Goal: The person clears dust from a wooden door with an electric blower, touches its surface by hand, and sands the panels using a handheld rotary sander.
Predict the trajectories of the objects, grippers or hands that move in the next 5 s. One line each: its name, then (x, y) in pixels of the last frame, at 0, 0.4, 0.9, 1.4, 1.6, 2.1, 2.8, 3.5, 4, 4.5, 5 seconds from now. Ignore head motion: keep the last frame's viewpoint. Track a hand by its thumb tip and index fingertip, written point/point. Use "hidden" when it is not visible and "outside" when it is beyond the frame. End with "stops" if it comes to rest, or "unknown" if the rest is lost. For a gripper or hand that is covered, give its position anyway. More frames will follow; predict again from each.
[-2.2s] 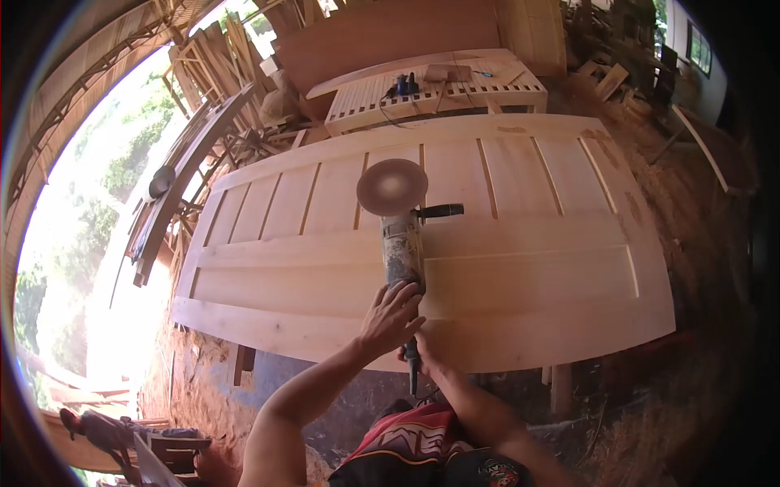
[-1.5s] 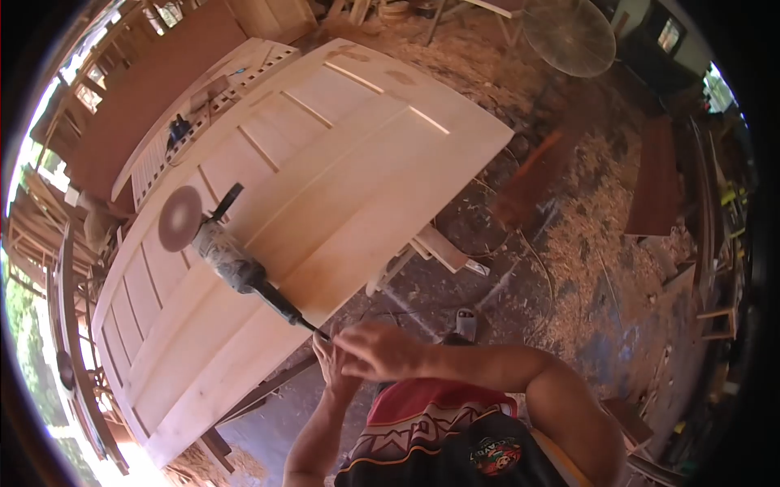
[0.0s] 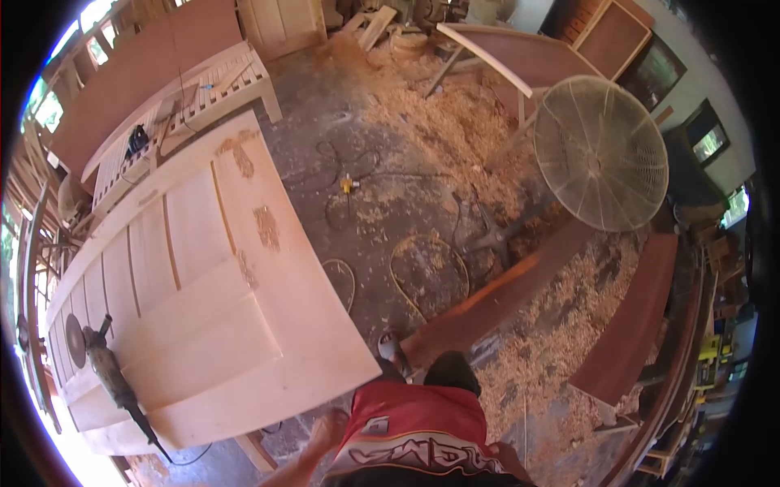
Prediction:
blue electric blower with black nozzle: (138, 139) (138, 139) (138, 139) (138, 139) (138, 139) (138, 139) (138, 139) (138, 139) (138, 139) (134, 139) (136, 111)
left hand: (347, 419)/(344, 415) (379, 410)/(378, 408) (410, 308)/(409, 313) (424, 242)/(424, 251) (383, 205)/(385, 214) (317, 155)/(321, 165) (252, 69)/(253, 77) (182, 104)/(186, 111) (193, 131)/(196, 143) (163, 129)/(167, 131) (177, 109)/(177, 110)
right hand: (484, 438)/(491, 424) (523, 352)/(524, 338) (482, 181)/(475, 178) (465, 135)/(459, 137) (449, 132)/(446, 137) (407, 93)/(408, 104) (252, 63)/(256, 65) (202, 98)/(207, 100) (140, 126)/(145, 132) (133, 136)/(136, 136) (125, 109)/(124, 113)

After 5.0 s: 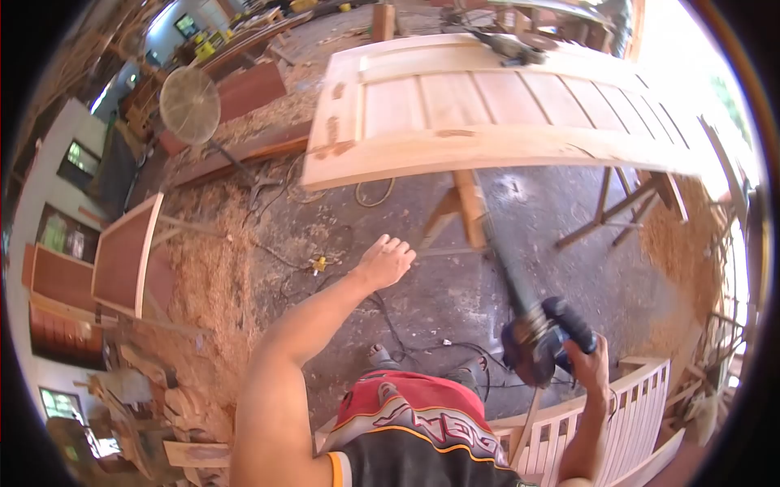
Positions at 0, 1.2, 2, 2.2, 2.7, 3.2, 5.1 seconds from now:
blue electric blower with black nozzle: (536, 341) (320, 172) (305, 188) (269, 160) (266, 134) (275, 91) (269, 146)
left hand: (407, 267)/(405, 259) (268, 289)/(276, 297) (238, 165)/(271, 161) (243, 141)/(257, 139) (229, 117)/(232, 113) (252, 84)/(255, 79) (225, 37)/(230, 41)
right hand: (567, 341)/(572, 343) (321, 157)/(318, 149) (294, 184)/(324, 174) (278, 172)/(298, 169) (271, 165)/(275, 168) (274, 110)/(273, 108) (255, 148)/(256, 147)

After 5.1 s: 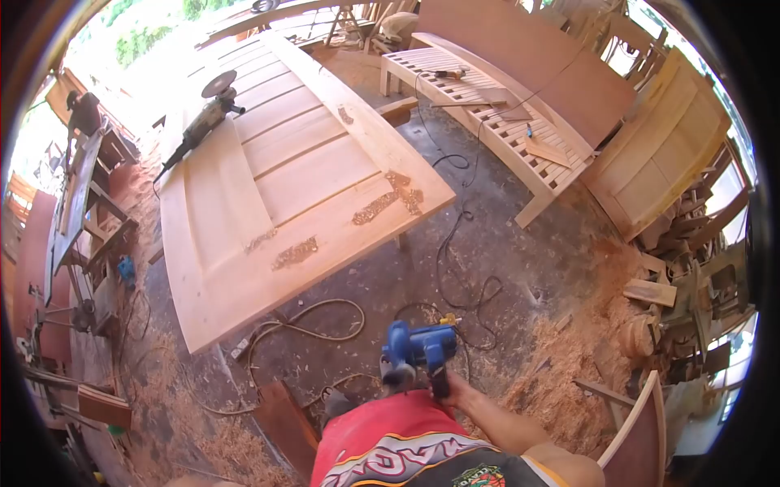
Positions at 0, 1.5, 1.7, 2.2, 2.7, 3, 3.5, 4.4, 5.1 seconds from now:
blue electric blower with black nozzle: (412, 351) (334, 331) (310, 326) (275, 353) (225, 393) (179, 423) (149, 385) (106, 282) (81, 306)
left hand: outside (348, 387)/(343, 353) (328, 363)/(325, 346) (286, 392)/(280, 381) (241, 425)/(239, 415) (191, 432)/(198, 440) (150, 381)/(159, 395) (105, 272)/(108, 290) (75, 290)/(83, 306)
right hand: (428, 369)/(427, 369) (353, 359)/(338, 363) (344, 366)/(335, 374) (387, 299)/(392, 298) (311, 313)/(305, 316) (255, 362)/(257, 356) (274, 394)/(274, 372) (218, 346)/(222, 332) (186, 406)/(191, 409)

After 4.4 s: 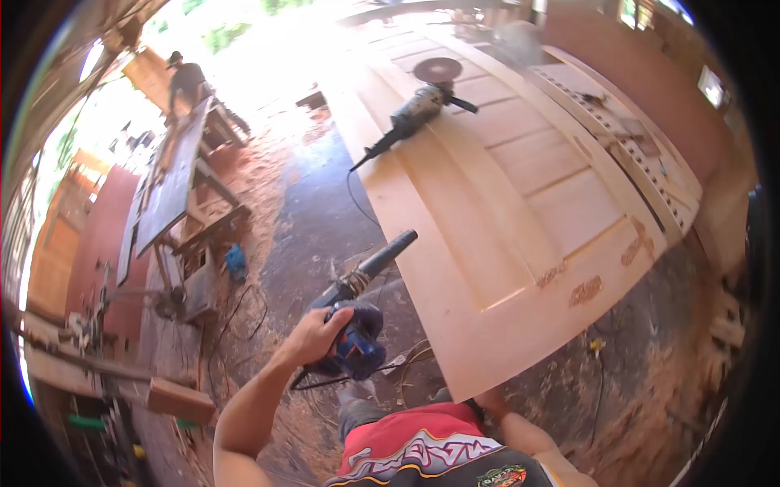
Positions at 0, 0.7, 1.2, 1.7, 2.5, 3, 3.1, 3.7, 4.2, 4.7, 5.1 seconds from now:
blue electric blower with black nozzle: (345, 326) (263, 358) (383, 269) (329, 207) (277, 154) (301, 122) (303, 115) (300, 112) (293, 93) (284, 104) (298, 90)
left hand: (349, 312)/(342, 336) (253, 335)/(259, 355) (408, 300)/(383, 284) (347, 207)/(336, 214) (281, 141)/(281, 160) (308, 113)/(316, 129) (311, 106)/(324, 120) (360, 118)/(367, 111) (368, 147)/(383, 141) (356, 122)/(364, 109) (337, 89)/(342, 81)
right hand: (463, 384)/(466, 367) (403, 456)/(406, 458) (400, 418)/(403, 422) (371, 359)/(379, 359) (382, 119)/(382, 125) (311, 122)/(332, 119) (310, 114)/(333, 114) (309, 103)/(330, 100) (302, 84)/(317, 80) (292, 98)/(308, 92) (306, 83)/(319, 78)

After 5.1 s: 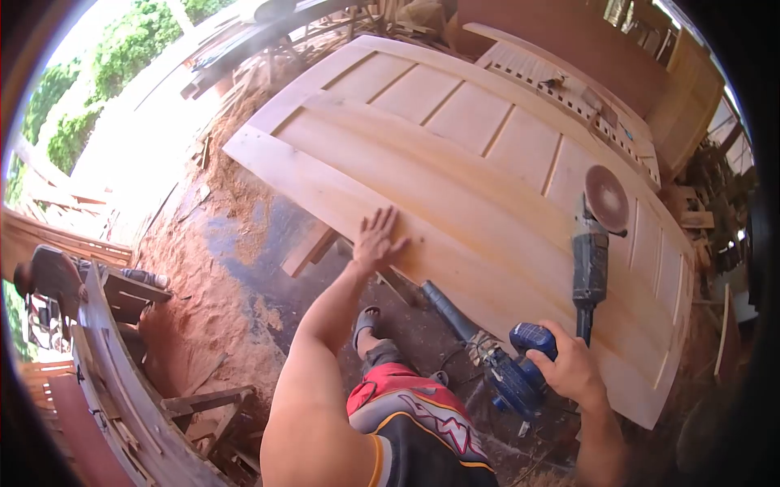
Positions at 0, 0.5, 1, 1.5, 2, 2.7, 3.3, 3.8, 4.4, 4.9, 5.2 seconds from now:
blue electric blower with black nozzle: (509, 371) (319, 194) (312, 168) (342, 179) (311, 141) (350, 167) (399, 237) (385, 249) (309, 196) (293, 156) (323, 181)
left hand: (405, 238)/(389, 208) (262, 150)/(248, 150) (304, 130)/(290, 119) (312, 113)/(299, 102) (299, 104)/(300, 101) (301, 155)/(302, 150) (383, 196)/(394, 172) (240, 146)/(230, 158) (257, 158)/(254, 169) (280, 120)/(268, 114) (306, 148)/(302, 130)
right hand: (531, 352)/(542, 323) (329, 178)/(345, 162) (326, 150)/(341, 138) (360, 162)/(376, 159) (325, 122)/(341, 118) (365, 154)/(381, 142) (420, 224)/(442, 214) (397, 249)/(416, 220) (317, 187)/(331, 166) (305, 133)/(322, 128) (339, 166)/(358, 156)

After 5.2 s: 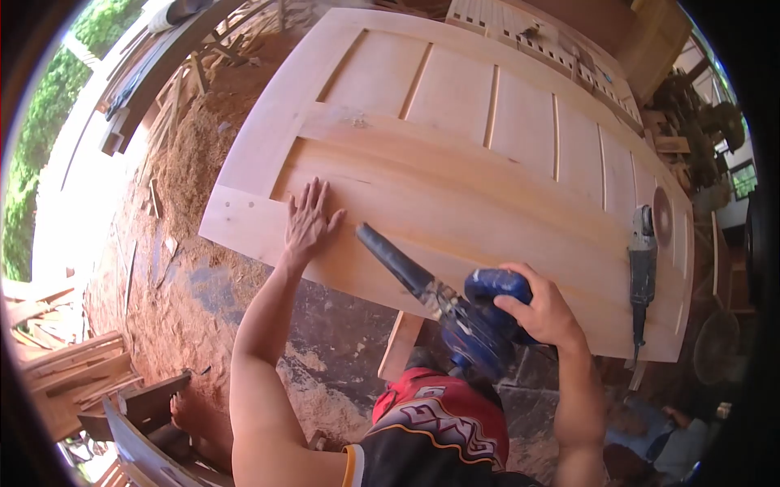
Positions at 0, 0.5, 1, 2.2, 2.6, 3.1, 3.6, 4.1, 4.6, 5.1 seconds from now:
blue electric blower with black nozzle: (475, 324) (574, 430) (590, 448) (659, 418) (668, 407) (651, 398) (633, 373) (648, 372) (696, 397) hidden
left hand: (345, 215)/(324, 183) (488, 338)/(513, 310) (581, 353)/(601, 348) (663, 363)/(670, 357) (677, 342)/(682, 326) (677, 349)/(684, 336) (681, 353)/(684, 332) (678, 352)/(683, 331) (691, 383)/(699, 369) (599, 446)/(593, 452)
right hand: (498, 302)/(505, 270) (589, 432)/(609, 410) (595, 452)/(609, 443) (659, 422)/(662, 422) (666, 412)/(669, 410) (647, 398)/(646, 401) (630, 377)/(630, 379) (647, 370)/(645, 372) (675, 365)/(682, 352) (672, 350)/(672, 342)

